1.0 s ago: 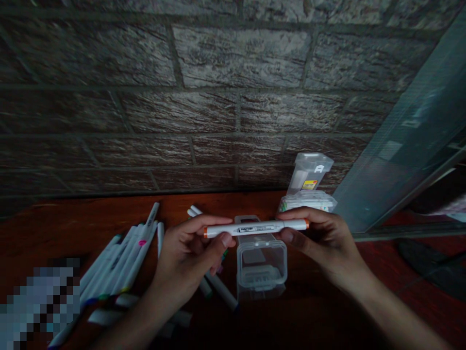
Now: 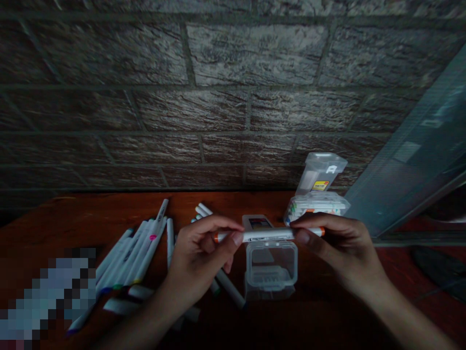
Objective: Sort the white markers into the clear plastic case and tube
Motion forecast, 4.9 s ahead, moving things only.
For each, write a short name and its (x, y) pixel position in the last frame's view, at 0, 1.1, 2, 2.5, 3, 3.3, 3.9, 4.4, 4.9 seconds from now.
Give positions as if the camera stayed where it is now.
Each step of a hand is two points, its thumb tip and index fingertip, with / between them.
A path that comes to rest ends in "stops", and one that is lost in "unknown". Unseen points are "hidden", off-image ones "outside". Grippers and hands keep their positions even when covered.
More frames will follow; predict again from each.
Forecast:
white marker with orange ends: (269, 235) (269, 237) (268, 231) (270, 230) (268, 232) (268, 231) (268, 229) (269, 224) (268, 222)
left hand: (242, 232)/(244, 233) (242, 231)/(244, 237) (245, 234)/(245, 225) (246, 236)/(247, 225) (243, 236)/(244, 228) (240, 231)/(247, 228) (241, 229)/(245, 222) (231, 221)/(236, 217) (227, 219)/(235, 211)
right hand: (292, 232)/(292, 229) (293, 230)/(294, 235) (287, 237)/(291, 224) (290, 231)/(292, 220) (292, 235)/(293, 226) (293, 229)/(293, 226) (295, 227)/(293, 220) (308, 219)/(299, 218) (315, 217)/(305, 210)

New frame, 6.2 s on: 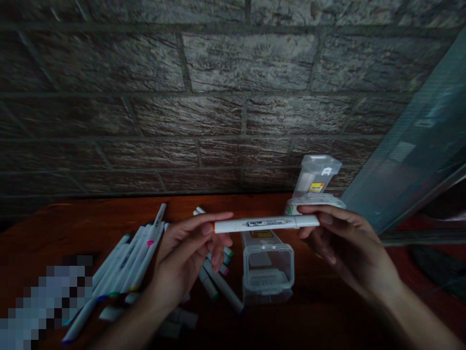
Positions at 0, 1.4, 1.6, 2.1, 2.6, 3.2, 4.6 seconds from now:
white marker with orange ends: (267, 224) (265, 225) (266, 231) (266, 236) (265, 239) (266, 234) (264, 223)
left hand: (217, 226)/(230, 212) (228, 229)/(232, 218) (236, 234)/(235, 227) (240, 241)/(239, 233) (240, 243)/(238, 236) (239, 240)/(241, 231) (216, 223)/(228, 209)
right hand: (318, 215)/(302, 208) (304, 224)/(298, 217) (293, 232)/(299, 228) (288, 236)/(290, 229) (288, 241)/(290, 235) (292, 234)/(291, 228) (313, 214)/(298, 209)

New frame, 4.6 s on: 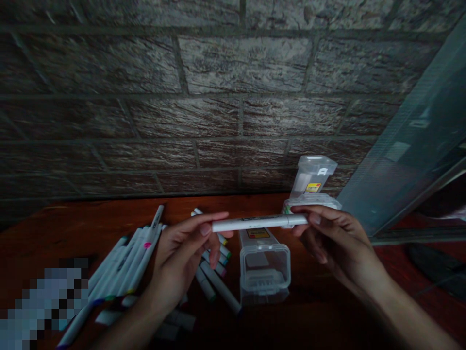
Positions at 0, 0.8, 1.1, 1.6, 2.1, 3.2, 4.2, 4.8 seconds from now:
white marker with orange ends: (260, 224) (259, 222) (261, 226) (261, 237) (260, 235) (261, 232) (260, 223) (260, 222)
left hand: (213, 224)/(225, 210) (214, 222)/(224, 211) (227, 226)/(230, 219) (237, 238)/(234, 232) (237, 239)/(234, 233) (233, 234)/(237, 228) (217, 223)/(226, 215) (215, 221)/(226, 212)
right hand: (308, 214)/(294, 209) (308, 217)/(296, 208) (296, 223)/(295, 221) (285, 238)/(291, 234) (285, 236)/(287, 231) (290, 231)/(290, 229) (306, 218)/(293, 211) (309, 217)/(294, 208)

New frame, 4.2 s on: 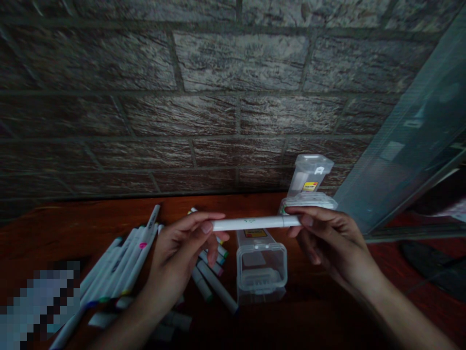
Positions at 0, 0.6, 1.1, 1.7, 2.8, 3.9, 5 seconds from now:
white marker with orange ends: (256, 223) (257, 222) (256, 221) (258, 225) (256, 232) (257, 230) (256, 224)
left hand: (213, 222)/(222, 215) (211, 221)/(223, 211) (209, 220)/(223, 210) (224, 229)/(226, 221) (232, 238)/(232, 230) (229, 233)/(232, 225) (211, 226)/(226, 212)
right hand: (302, 217)/(290, 209) (306, 216)/(291, 207) (304, 213)/(289, 204) (291, 225)/(287, 220) (281, 234)/(283, 228) (288, 230)/(285, 222) (305, 216)/(291, 210)

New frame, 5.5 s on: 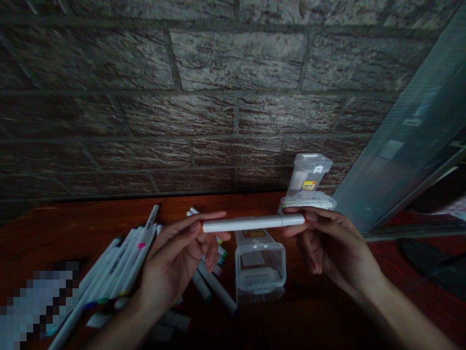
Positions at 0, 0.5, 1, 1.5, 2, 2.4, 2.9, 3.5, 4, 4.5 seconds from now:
white marker with orange ends: (253, 223) (253, 223) (255, 229) (256, 236) (256, 236) (257, 238) (257, 240) (256, 236) (254, 230) (256, 223)
left hand: (207, 224)/(222, 209) (208, 220)/(222, 213) (226, 231)/(227, 220) (233, 240)/(230, 232) (229, 240)/(230, 229) (234, 242)/(233, 233) (231, 243)/(231, 237) (231, 237)/(232, 232) (220, 230)/(222, 226) (213, 223)/(220, 213)
right hand: (304, 213)/(288, 208) (299, 219)/(288, 211) (287, 228)/(287, 225) (279, 242)/(288, 234) (282, 236)/(282, 230) (280, 240)/(284, 232) (278, 241)/(283, 235) (283, 235)/(282, 232) (293, 226)/(290, 223) (301, 216)/(292, 216)

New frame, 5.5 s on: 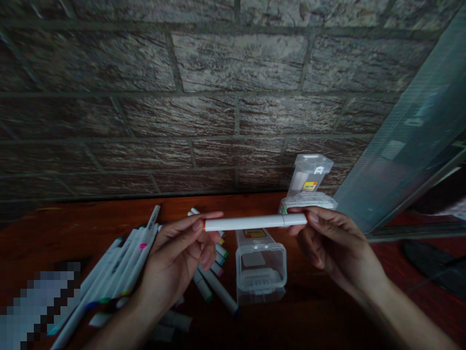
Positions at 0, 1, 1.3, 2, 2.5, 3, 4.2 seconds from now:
white marker with orange ends: (256, 223) (258, 228) (258, 234) (258, 236) (258, 241) (258, 236) (257, 224)
left hand: (209, 223)/(219, 212) (222, 230)/(224, 220) (230, 239)/(227, 229) (232, 242)/(233, 232) (235, 245)/(233, 238) (232, 241)/(233, 233) (214, 226)/(224, 213)
right hand: (307, 214)/(297, 226) (290, 229)/(293, 225) (284, 240)/(293, 233) (285, 237)/(283, 230) (278, 244)/(283, 239) (284, 238)/(284, 232) (304, 217)/(292, 223)

